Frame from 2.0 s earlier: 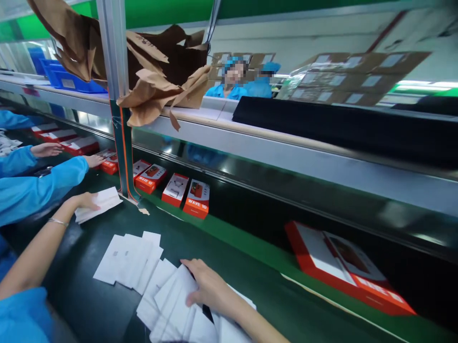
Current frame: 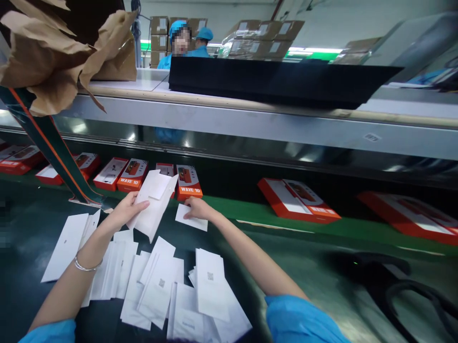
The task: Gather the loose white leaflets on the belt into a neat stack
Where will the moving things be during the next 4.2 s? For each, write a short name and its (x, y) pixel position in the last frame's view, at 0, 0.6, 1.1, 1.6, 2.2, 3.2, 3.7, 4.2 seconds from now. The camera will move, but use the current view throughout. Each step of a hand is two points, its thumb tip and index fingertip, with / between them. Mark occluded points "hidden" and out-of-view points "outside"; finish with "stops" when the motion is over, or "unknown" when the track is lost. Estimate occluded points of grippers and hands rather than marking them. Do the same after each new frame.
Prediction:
white paper sleeve: (154, 203) (173, 216) (162, 207) (168, 207) (168, 207) (216, 178) (210, 181) (233, 190)
white leaflet: (192, 217) (175, 199) hidden hidden hidden hidden hidden hidden
left hand: (148, 201)/(143, 195) (157, 203)/(159, 202) unknown
right hand: (187, 218)/(186, 207) (177, 195)/(181, 185) (183, 196)/(181, 180) (171, 209)/(181, 185) (168, 214)/(179, 187) (219, 192)/(218, 186) (210, 193)/(209, 188) (173, 239)/(169, 231)

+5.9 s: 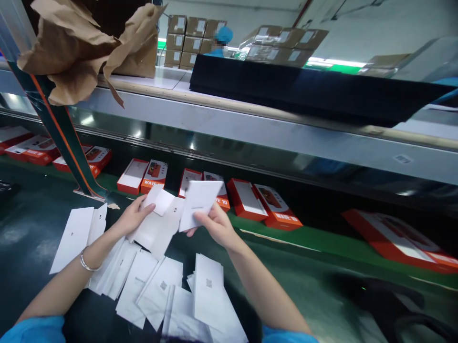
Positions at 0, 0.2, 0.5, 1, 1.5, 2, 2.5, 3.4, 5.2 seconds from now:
white paper sleeve: (157, 222) (155, 227) (159, 240) (144, 220) (157, 219) (149, 212) (229, 192) (279, 215) (279, 215)
white paper sleeve: (77, 238) (77, 238) (77, 238) (77, 238) (77, 238) (77, 238) (86, 234) (98, 219) hidden
white leaflet: (199, 205) (172, 212) (168, 223) hidden hidden hidden hidden hidden hidden
white leaflet with QR code: (209, 286) (209, 286) (209, 286) (209, 286) (209, 286) (209, 286) (209, 286) (210, 271) hidden
left hand: (153, 204)/(148, 197) (142, 193)/(154, 198) (150, 200)/(158, 201) (148, 199)/(150, 196) (159, 213)/(155, 216) (152, 206)/(150, 208) (92, 237)/(81, 231) (101, 216)/(83, 199) unknown
right hand: (194, 215)/(189, 203) (183, 214)/(182, 207) (173, 209)/(166, 195) (169, 211)/(169, 194) (163, 217)/(177, 189) (166, 230)/(170, 203) (234, 201)/(229, 195) (210, 251)/(206, 243) (181, 203)/(183, 182)

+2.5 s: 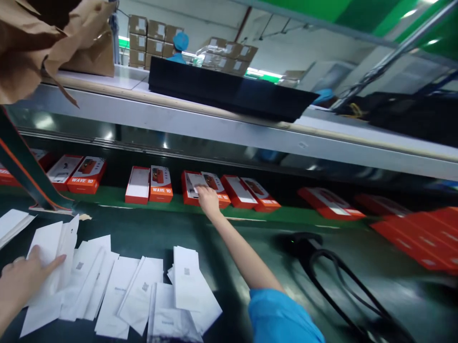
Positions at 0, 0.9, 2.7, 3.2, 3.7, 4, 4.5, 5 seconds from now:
white paper sleeve: (195, 184) (224, 198) stops
white paper sleeve: (50, 255) (64, 234) hidden (137, 219) (136, 222) (137, 220) (136, 222) (113, 218)
white leaflet with QR code: (187, 274) (186, 259) hidden hidden hidden hidden hidden hidden
left hand: (58, 257)/(42, 254) (66, 230)/(41, 216) unknown
right hand: (201, 191)/(197, 186) (185, 241)/(181, 234) (152, 201)/(154, 180) (136, 220)/(155, 186) (137, 221)/(152, 185) (136, 222)/(151, 185) (138, 221)/(153, 186) (137, 239)/(136, 206)

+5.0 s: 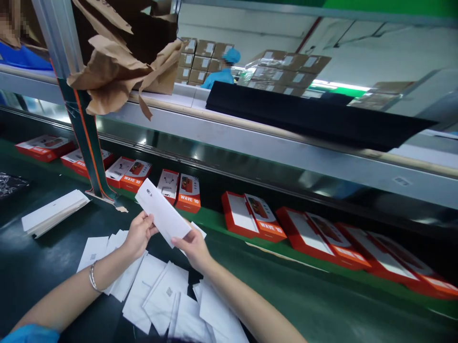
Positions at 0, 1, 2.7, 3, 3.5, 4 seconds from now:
white paper sleeve: (164, 213) (196, 198) stops
white paper sleeve: (54, 211) (54, 211) (146, 243) (156, 244) (152, 242) (145, 222)
white leaflet: hidden hidden (158, 214) (152, 222) (145, 232) hidden
left hand: (157, 212)/(158, 211) (123, 258)/(119, 243) (125, 215)/(136, 208) (132, 215)/(142, 216) (129, 219)/(138, 215) unknown
right hand: (172, 240)/(172, 209) (151, 232)/(142, 214) (166, 204)/(168, 197) (160, 211)/(159, 203) (151, 221)/(148, 214) (152, 222)/(154, 202)

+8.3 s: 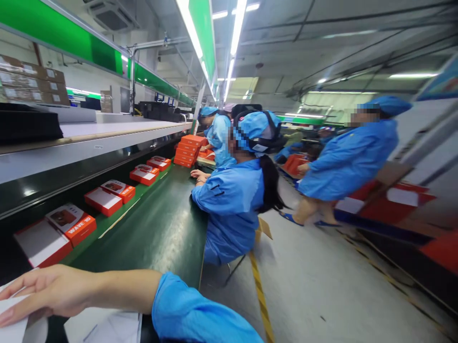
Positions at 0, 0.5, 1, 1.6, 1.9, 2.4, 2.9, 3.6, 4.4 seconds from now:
white paper sleeve: hidden hidden hidden outside outside outside outside outside (30, 239)

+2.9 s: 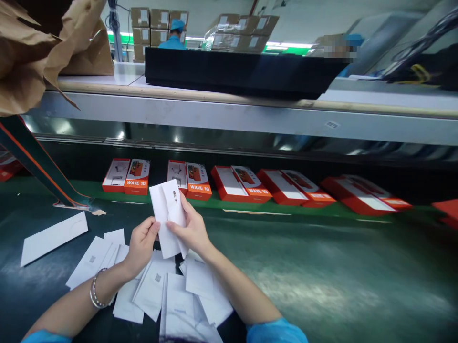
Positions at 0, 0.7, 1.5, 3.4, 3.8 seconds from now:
white paper sleeve: (170, 218) (163, 198) (195, 175) (221, 182) (221, 182)
white paper sleeve: (54, 238) (54, 238) (75, 230) (159, 180) (159, 180)
left hand: (159, 222)/(159, 233) (138, 211)/(142, 207) (73, 215)/(97, 225) (136, 210)/(138, 197) (110, 284)/(103, 256)
right hand: (166, 222)/(178, 191) (191, 201)/(192, 195) (190, 186)/(191, 183) (210, 205)/(210, 201) (212, 313)/(211, 280)

